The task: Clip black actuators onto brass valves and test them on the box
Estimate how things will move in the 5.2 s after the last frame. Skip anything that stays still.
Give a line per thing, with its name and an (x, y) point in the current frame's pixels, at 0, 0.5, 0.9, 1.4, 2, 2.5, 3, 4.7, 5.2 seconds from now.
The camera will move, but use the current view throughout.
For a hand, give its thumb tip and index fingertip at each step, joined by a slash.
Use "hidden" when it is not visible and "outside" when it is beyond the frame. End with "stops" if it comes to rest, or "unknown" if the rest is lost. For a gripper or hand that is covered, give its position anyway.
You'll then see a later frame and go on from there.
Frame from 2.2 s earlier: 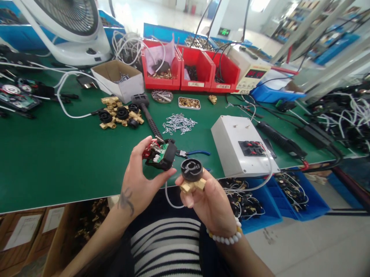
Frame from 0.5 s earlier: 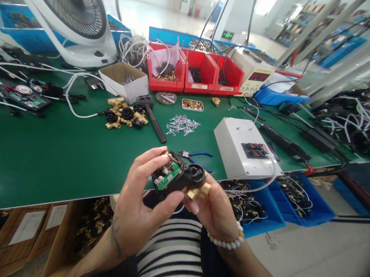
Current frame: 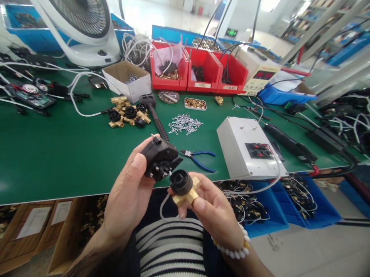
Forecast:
black actuator with white cable: (160, 158) (154, 158) (153, 160) (154, 160) (157, 159) (156, 159) hidden (201, 168) (169, 154)
brass valve with black collar: (184, 189) (190, 193) (191, 197) (192, 196) (193, 197) (184, 195) (181, 195) (212, 198) (177, 168)
left hand: (138, 149)/(155, 139) (131, 152)/(148, 140) (125, 155)/(150, 143) (129, 154)/(150, 141) (131, 153)/(152, 139) (129, 155)/(151, 139) unknown
right hand: (194, 200)/(183, 179) (193, 209)/(191, 178) (191, 211)/(189, 181) (193, 210)/(190, 181) (194, 208)/(191, 179) (191, 208)/(182, 178) (190, 198)/(176, 179) (240, 150)/(198, 151) (199, 131)/(197, 126)

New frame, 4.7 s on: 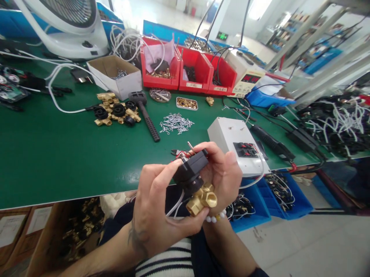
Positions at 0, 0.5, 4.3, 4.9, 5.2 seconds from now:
black actuator with white cable: (190, 167) (160, 154) (162, 154) stops
brass valve with black collar: (201, 197) (167, 168) (169, 170) stops
left hand: (201, 200)/(188, 158) (169, 171)/(154, 151) stops
right hand: (228, 149)/(188, 150) (190, 130)/(188, 125) unknown

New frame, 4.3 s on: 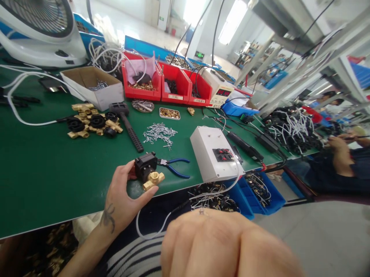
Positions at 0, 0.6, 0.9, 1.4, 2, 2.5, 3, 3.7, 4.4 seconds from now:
metal wire retaining clip: hidden hidden (170, 145) (193, 122) (185, 130) (172, 144) (168, 138) (165, 144) (148, 170)

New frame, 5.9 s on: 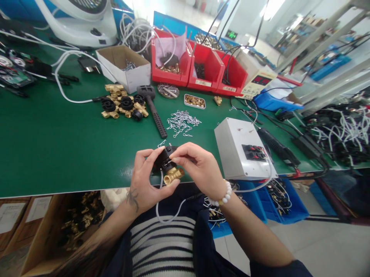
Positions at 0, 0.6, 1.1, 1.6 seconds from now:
black actuator with white cable: (164, 158) (154, 149) (145, 141) (168, 150)
brass valve with black collar: (172, 175) (157, 164) (144, 156) (171, 165)
blue-handled pliers: hidden (190, 157) (176, 151) (198, 139)
metal wire retaining clip: (169, 161) (148, 149) (131, 140) (169, 151)
right hand: (173, 157)/(171, 160) (189, 162)/(191, 153) (173, 155)/(178, 147) (204, 136)/(191, 144)

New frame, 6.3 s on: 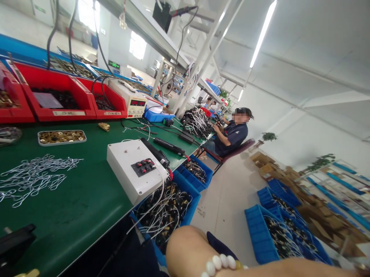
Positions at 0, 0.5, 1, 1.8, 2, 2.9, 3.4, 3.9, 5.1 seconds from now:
blue-handled pliers: hidden hidden (178, 228) (130, 166) (66, 213) (140, 158) (49, 237) (74, 201) (109, 184)

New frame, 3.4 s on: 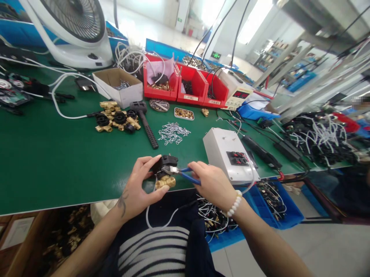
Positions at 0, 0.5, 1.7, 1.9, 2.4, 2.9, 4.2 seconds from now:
blue-handled pliers: (183, 172) (203, 160) (231, 161) (183, 175) (194, 169) (186, 180) (217, 166)
left hand: (165, 184)/(161, 158) (166, 185)/(162, 158) (166, 184)/(162, 158) (166, 185)/(163, 158) (171, 185)/(162, 168) (173, 184)/(162, 175) (171, 185)/(160, 176)
right hand: (200, 167)/(195, 166) (205, 160)/(200, 158) (208, 160)/(204, 159) (201, 168)/(194, 168) (180, 182)/(174, 163) (175, 189)/(166, 172) (207, 166)/(203, 163)

